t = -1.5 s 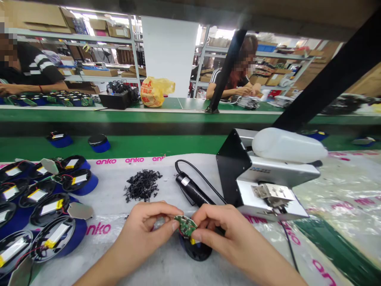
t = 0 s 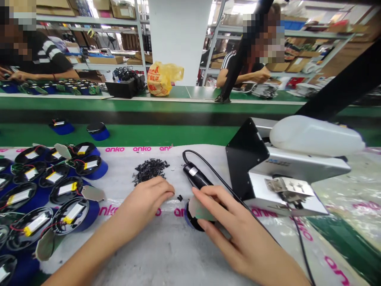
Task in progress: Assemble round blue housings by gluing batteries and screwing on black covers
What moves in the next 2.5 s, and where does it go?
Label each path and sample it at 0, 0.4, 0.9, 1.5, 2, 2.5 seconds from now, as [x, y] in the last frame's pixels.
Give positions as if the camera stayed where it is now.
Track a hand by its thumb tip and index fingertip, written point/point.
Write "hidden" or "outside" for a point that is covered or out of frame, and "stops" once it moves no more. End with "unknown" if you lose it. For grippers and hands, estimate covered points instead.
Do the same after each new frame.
green circuit board with grey back: [201, 208] [197, 210] [197, 209] [213, 214] [211, 228] [199, 219]
left hand: [170, 193]/[176, 201] [186, 196]/[184, 194] [180, 202]/[190, 207] [210, 249]/[209, 192] [200, 206]/[204, 204] [204, 220]/[207, 201]
right hand: [205, 220]/[189, 193] [197, 219]/[188, 196] [200, 218]/[189, 196] [216, 224]/[209, 198] [212, 236]/[203, 212] [204, 229]/[194, 214]

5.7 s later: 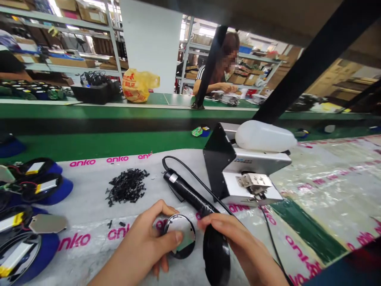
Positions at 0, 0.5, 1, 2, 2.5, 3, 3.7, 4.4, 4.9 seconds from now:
round blue housing with battery: [178, 236] [177, 236] [172, 238] hidden hidden [180, 234] [179, 236] [182, 237] [187, 247]
round black cover: [216, 254] [205, 239] [178, 236] hidden hidden [184, 235] [183, 235] [186, 235] [193, 247]
black electric screwdriver: [190, 195] [190, 195] [190, 195] [184, 188] outside [340, 210] [248, 224] outside hidden
left hand: [187, 228]/[177, 223] [187, 230]/[175, 220] [168, 237]/[177, 219] unknown
right hand: [218, 282]/[214, 229] [205, 253]/[200, 226] [185, 256]/[162, 216] [192, 206]/[188, 183] unknown

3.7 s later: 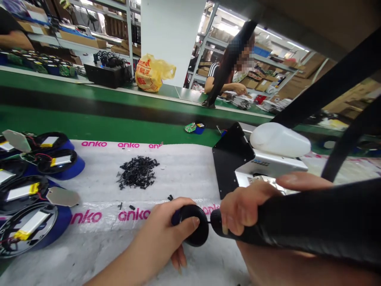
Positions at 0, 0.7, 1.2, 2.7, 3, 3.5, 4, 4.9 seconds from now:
round blue housing with battery: [189, 225] [194, 228] [199, 237] [201, 242] [197, 240] [199, 242] [199, 242] [187, 213]
round black cover: [193, 225] [202, 228] [207, 238] [213, 246] [210, 244] [211, 245] [208, 245] [195, 214]
black electric screwdriver: [304, 218] outside hidden outside outside outside [331, 198] [295, 154]
left hand: [201, 217]/[200, 218] [195, 249]/[198, 206] [213, 278]/[208, 219] outside/[209, 223] [202, 277]/[209, 224] [202, 272]/[210, 224] outside/[214, 227] [188, 228]/[188, 181]

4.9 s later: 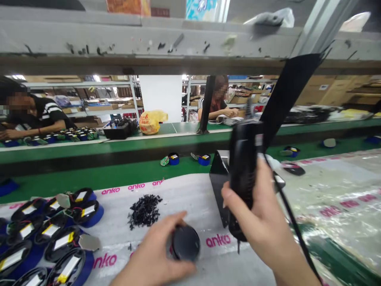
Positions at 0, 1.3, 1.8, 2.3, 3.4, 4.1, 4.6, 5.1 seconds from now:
white plastic glue bottle: [271, 164] [271, 164] [265, 193] [257, 231] hidden [252, 162] stops
round blue housing with battery: [183, 244] [107, 176] stops
round black cover: [186, 243] [105, 172] stops
black electric screwdriver: [244, 179] [194, 215] stops
round blue housing with battery: hidden [181, 242] [187, 265] stops
green circuit board with grey back: hidden hidden hidden hidden [167, 267] [169, 255] [179, 236] [182, 242]
left hand: [190, 263]/[186, 213] [177, 239]/[187, 221] outside/[195, 236] outside/[197, 241] [159, 275]/[175, 238] [166, 232]/[169, 224] [157, 224]/[163, 223] [158, 222]/[162, 223]
right hand: [222, 184]/[237, 152] [234, 185]/[226, 171] unknown

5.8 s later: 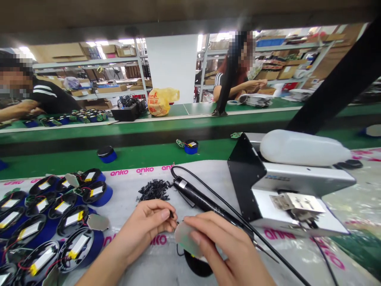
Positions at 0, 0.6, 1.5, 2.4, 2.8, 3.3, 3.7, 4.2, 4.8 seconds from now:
round blue housing with battery: [199, 261] [199, 261] [199, 261] [199, 261] [199, 261] [197, 253] stops
green circuit board with grey back: [189, 239] [187, 240] [192, 251] [189, 241] [199, 243] [214, 266] [219, 271] [210, 262] [201, 252]
small black plastic piece: [172, 214] [179, 222] [178, 238] [177, 227] hidden hidden hidden hidden hidden
left hand: [175, 211]/[176, 215] [178, 222]/[180, 218] [181, 236]/[183, 234] [182, 223]/[181, 220] [189, 225]/[187, 210] outside/[212, 233] [209, 253]/[211, 233] [210, 250]/[210, 239] [202, 253]/[211, 228]
right hand: [197, 233]/[179, 228] [195, 233]/[174, 222] [198, 243]/[172, 239] [193, 248]/[176, 229] [207, 248]/[188, 221] [215, 268]/[208, 242] [221, 279]/[214, 249] [223, 271]/[200, 237] [216, 263]/[199, 250]

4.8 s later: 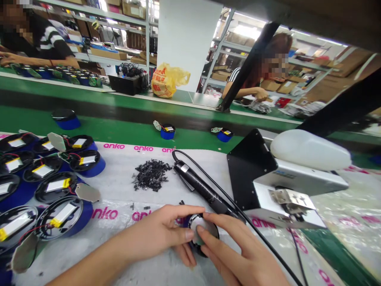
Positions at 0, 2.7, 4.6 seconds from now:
round black cover: hidden [269, 266] [229, 252]
left hand: [207, 233]/[209, 211] [214, 231]/[206, 216] [210, 237]/[201, 225]
right hand: [217, 242]/[198, 230] [273, 280]/[253, 247] [226, 262]/[223, 232]

